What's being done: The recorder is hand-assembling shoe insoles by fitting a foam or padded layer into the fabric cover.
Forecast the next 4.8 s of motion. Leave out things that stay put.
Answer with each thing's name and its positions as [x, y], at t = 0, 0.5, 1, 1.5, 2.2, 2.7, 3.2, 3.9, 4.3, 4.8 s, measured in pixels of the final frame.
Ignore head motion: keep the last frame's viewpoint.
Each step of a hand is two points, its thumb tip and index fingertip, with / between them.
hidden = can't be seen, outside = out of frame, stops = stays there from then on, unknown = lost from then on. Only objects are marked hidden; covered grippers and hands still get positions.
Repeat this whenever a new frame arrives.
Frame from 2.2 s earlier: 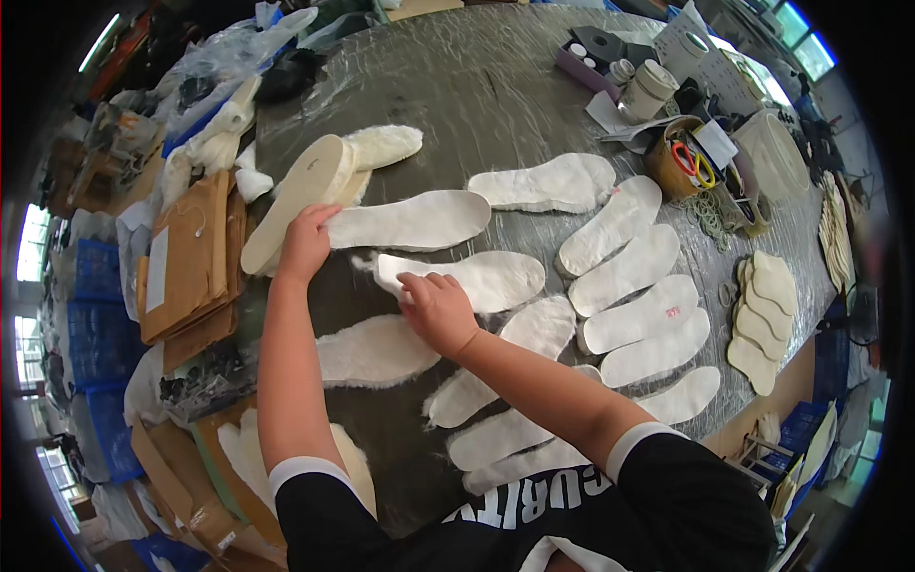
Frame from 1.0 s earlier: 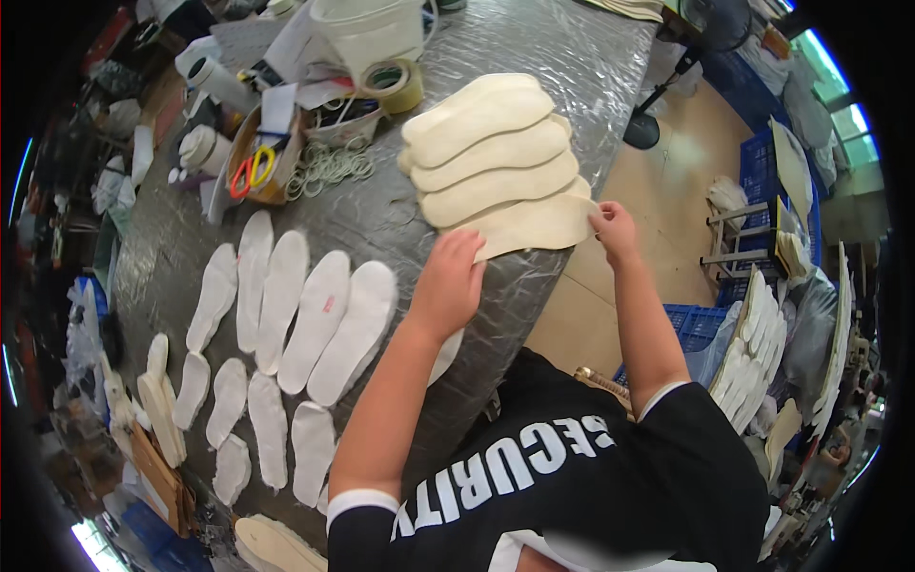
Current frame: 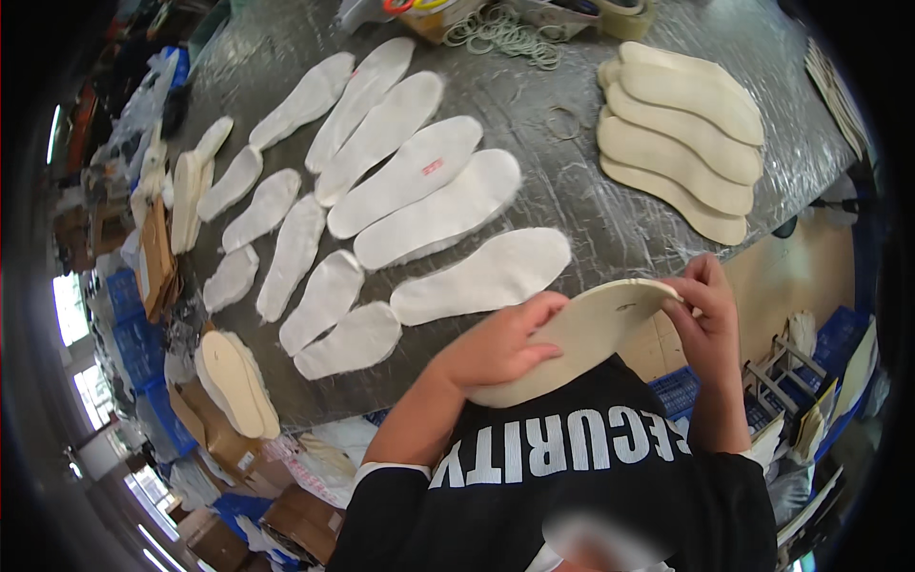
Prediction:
beige foam insole: [575, 340] [502, 329] [466, 314] [519, 284] [576, 269] [571, 269] [570, 270] [569, 269] [549, 267] [544, 265]
white fleece insole: [483, 277] [483, 277] [483, 277] [593, 259] [627, 238] [629, 243] [631, 247] [561, 238] [529, 246] [526, 239]
left hand: [558, 360]/[566, 310] [486, 382]/[462, 335] [446, 380]/[425, 340] [478, 353]/[471, 308] [514, 315]/[531, 253] [511, 315]/[530, 250] [512, 315]/[531, 250] [533, 323]/[532, 255] [471, 291]/[464, 281] [476, 281]/[469, 272]
right hand: [662, 303]/[663, 276] [545, 297]/[531, 309] [585, 260]/[578, 251] [608, 271]/[602, 276] [622, 282]/[605, 262] unknown

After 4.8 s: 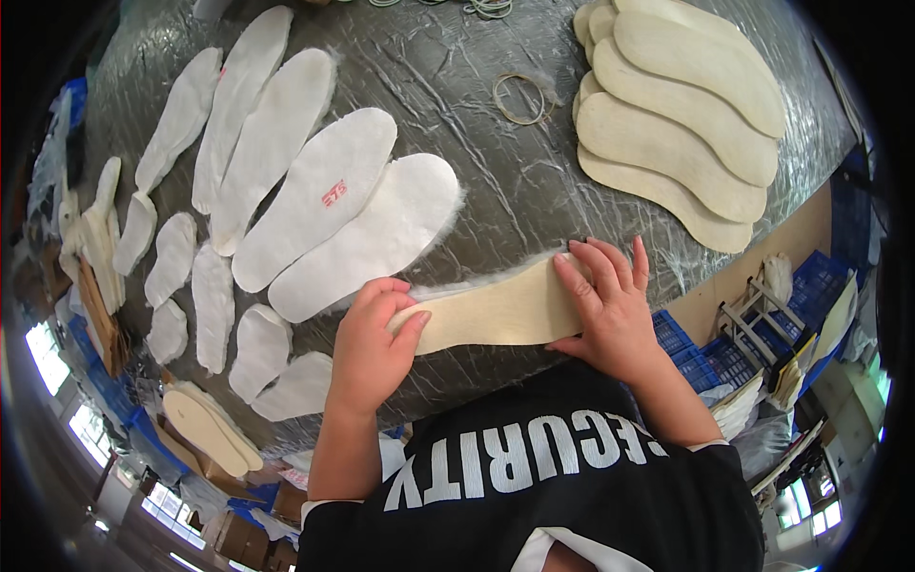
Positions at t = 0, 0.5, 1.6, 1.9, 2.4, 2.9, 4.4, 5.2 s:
beige foam insole: [497, 310] [492, 311] [523, 321] [526, 325] [525, 327] [533, 325] [544, 343] [556, 345]
white fleece insole: [472, 283] [468, 283] [436, 328] [439, 332] [446, 328] [450, 327] [511, 348] [627, 317]
left hand: [416, 319]/[405, 308] [421, 316]/[407, 306] [426, 321]/[432, 318] [439, 330]/[447, 328] [446, 339]/[451, 336] [443, 343]/[443, 339] [453, 335]/[443, 334] [470, 333]/[465, 327]
right hand: [562, 348]/[556, 259] [544, 352]/[536, 272] [489, 317]/[491, 309] [495, 315]/[499, 304] [498, 309]/[500, 300] [495, 308]/[497, 301] [473, 340]/[486, 317] [474, 315]/[485, 312]

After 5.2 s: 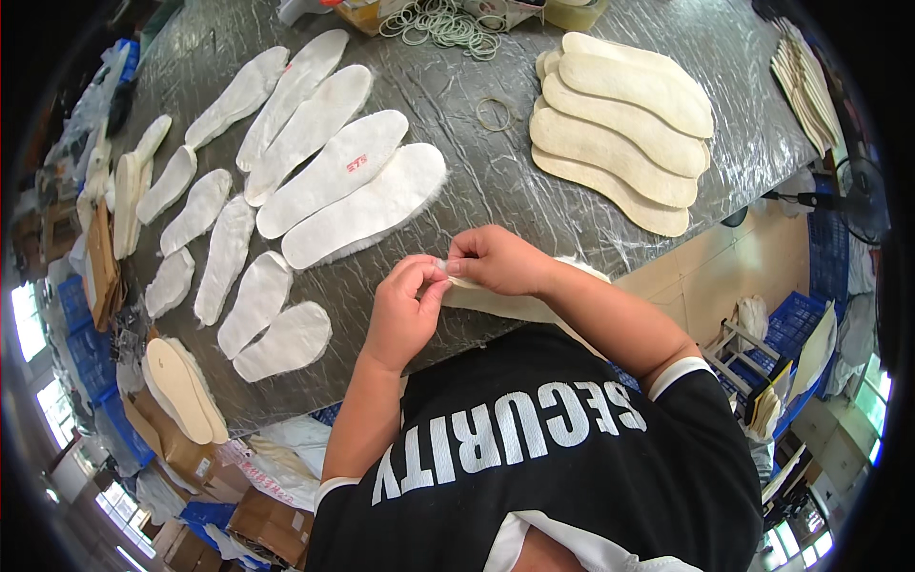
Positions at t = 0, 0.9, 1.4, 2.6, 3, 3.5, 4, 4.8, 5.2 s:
beige foam insole: [515, 302] [497, 318] [495, 345] [460, 275] [464, 269] [197, 364] [183, 374] [185, 385] [185, 385]
white fleece insole: [572, 269] [502, 316] [502, 340] [445, 253] [453, 242] hidden hidden hidden hidden
white fleece insole: [366, 207] [366, 207] [366, 207] [366, 207] [366, 207] [366, 207] [366, 207] [366, 207] [429, 240]
left hand: [443, 284]/[439, 277] [462, 317]/[427, 259] [442, 321]/[435, 312] [426, 328]/[417, 314] [457, 301]/[452, 262] [263, 382]/[228, 372] [228, 387]/[197, 373] [305, 293]/[298, 282] [458, 281]/[464, 247]
right hand: [447, 272]/[457, 274] [441, 268]/[440, 279] [432, 295]/[429, 304] [497, 302]/[480, 270] [480, 296]/[465, 230] [539, 234]/[539, 198] [549, 230]/[543, 204] [541, 236]/[545, 219] [530, 232]/[534, 219]

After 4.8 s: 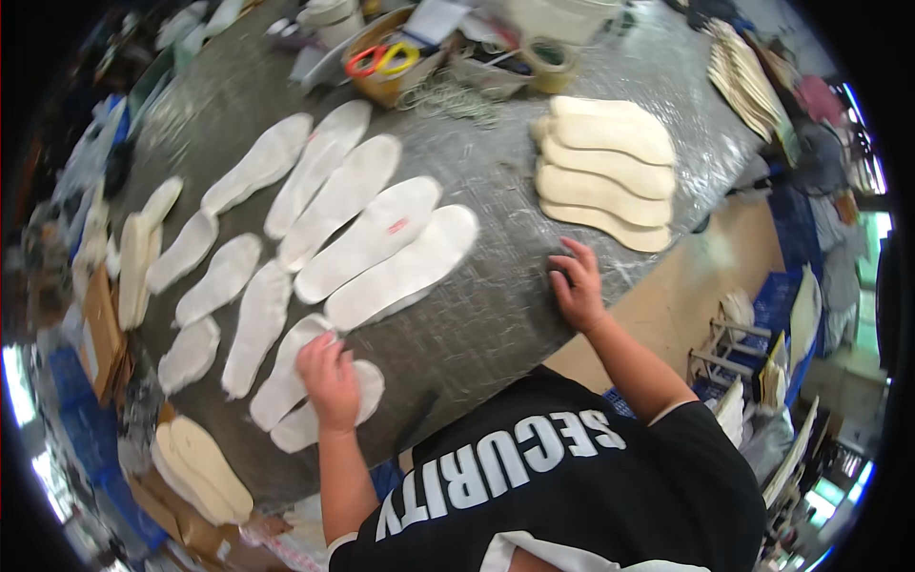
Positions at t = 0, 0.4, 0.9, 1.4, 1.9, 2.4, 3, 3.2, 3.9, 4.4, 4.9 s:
beige foam insole: [613, 137] [613, 137] [613, 137] [619, 125] [575, 227] [456, 315] [462, 313] [460, 312] [459, 309] [458, 309] [466, 316]
white fleece insole: [405, 270] [467, 292] [485, 294] [483, 295] [483, 295] [483, 295] [553, 295] [553, 296] [550, 299] [550, 299] hidden
left hand: [344, 357]/[339, 347] [490, 327]/[491, 296] [473, 313]/[474, 307] [575, 228]/[578, 194] [556, 235]/[561, 189] [456, 359]/[457, 311] [451, 345]/[469, 296] [449, 345]/[468, 295] [453, 343]/[471, 294] [454, 342]/[469, 294] [463, 345]/[473, 297]
right hand: [553, 276]/[554, 261] [546, 273]/[549, 261] [646, 205]/[650, 200] [658, 151]/[664, 151] [654, 204]/[641, 191] [555, 298]/[543, 279] [543, 305]/[525, 290] [544, 304]/[525, 291] [540, 303]/[523, 291] [539, 305]/[523, 291] [541, 314]/[536, 292]

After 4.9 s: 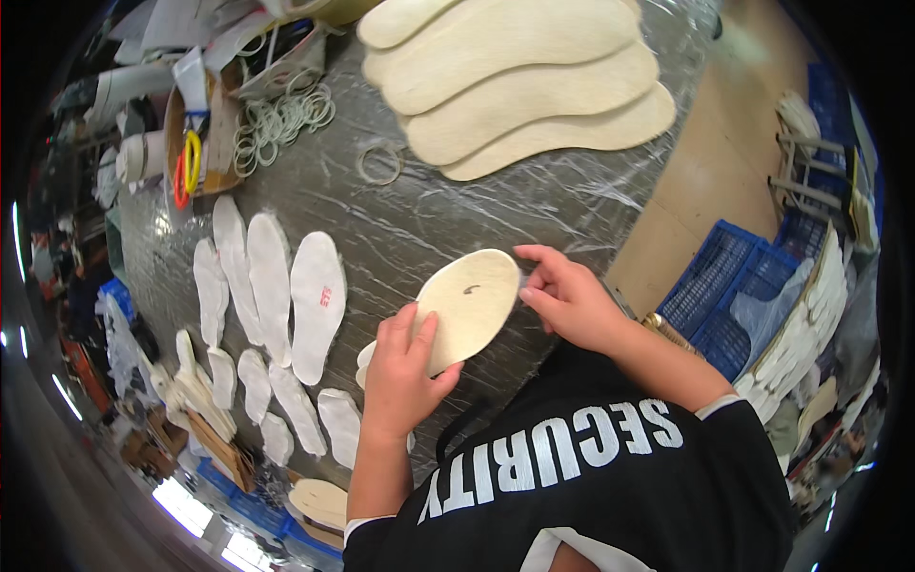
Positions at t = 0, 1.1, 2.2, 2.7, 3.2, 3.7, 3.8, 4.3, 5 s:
beige foam insole: [455, 315] [458, 316] [451, 308] [446, 311] [445, 306] [454, 298] [454, 298] [442, 327] [444, 337]
white fleece insole: hidden hidden [319, 370] [313, 413] [315, 437] [316, 434] [316, 433] [302, 444] [328, 445]
left hand: [450, 366]/[432, 318] [457, 364]/[440, 310] [379, 347]/[387, 343] [379, 358]/[390, 345] [376, 367]/[390, 366] [380, 368]/[390, 370] [381, 369]/[391, 370] [370, 395]/[374, 384] [386, 391]/[393, 398]
right hand: [524, 295]/[513, 261] [520, 301]/[497, 244] [392, 325]/[394, 324] [388, 316]/[389, 311] [388, 310]/[387, 305] [397, 308]/[397, 300] [400, 308]/[400, 299] [401, 338]/[397, 329] [419, 379]/[409, 385]

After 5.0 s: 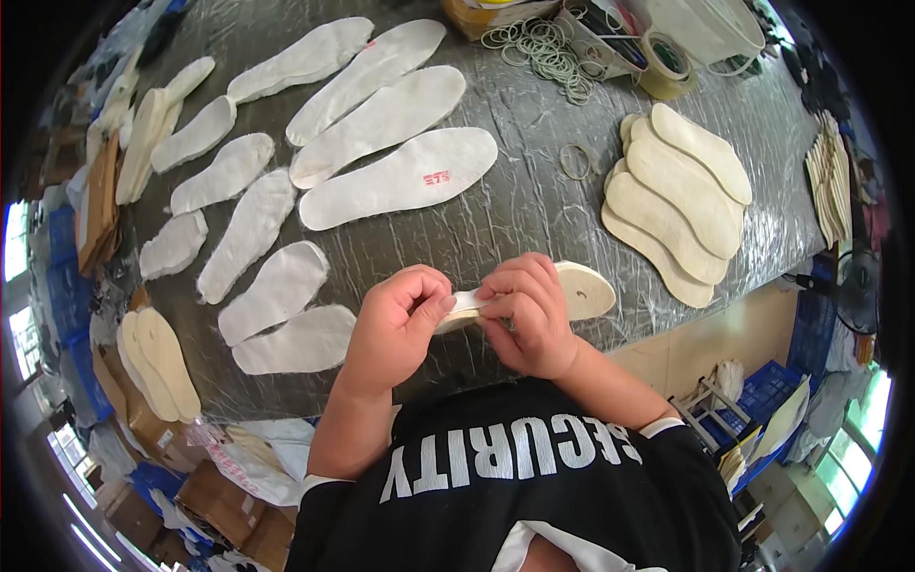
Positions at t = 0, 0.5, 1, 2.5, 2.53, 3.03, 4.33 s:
beige foam insole: [515, 300] [501, 304] [478, 322] [522, 347] [522, 347] [516, 365] [504, 386]
white fleece insole: [465, 302] [472, 302] [472, 308] [532, 366] [531, 367] [524, 386] [509, 403]
left hand: [450, 300]/[443, 311] [432, 325]/[428, 315] [453, 336]/[451, 300] [491, 393]/[484, 326] [493, 391]/[490, 331] [499, 381]/[502, 370] [485, 392]/[487, 388]
right hand: [479, 314]/[493, 312] [491, 320]/[498, 274] [485, 328]/[493, 306] [499, 322]/[485, 339] [496, 325]/[483, 343] [487, 343]/[476, 361] [517, 405]/[498, 383]

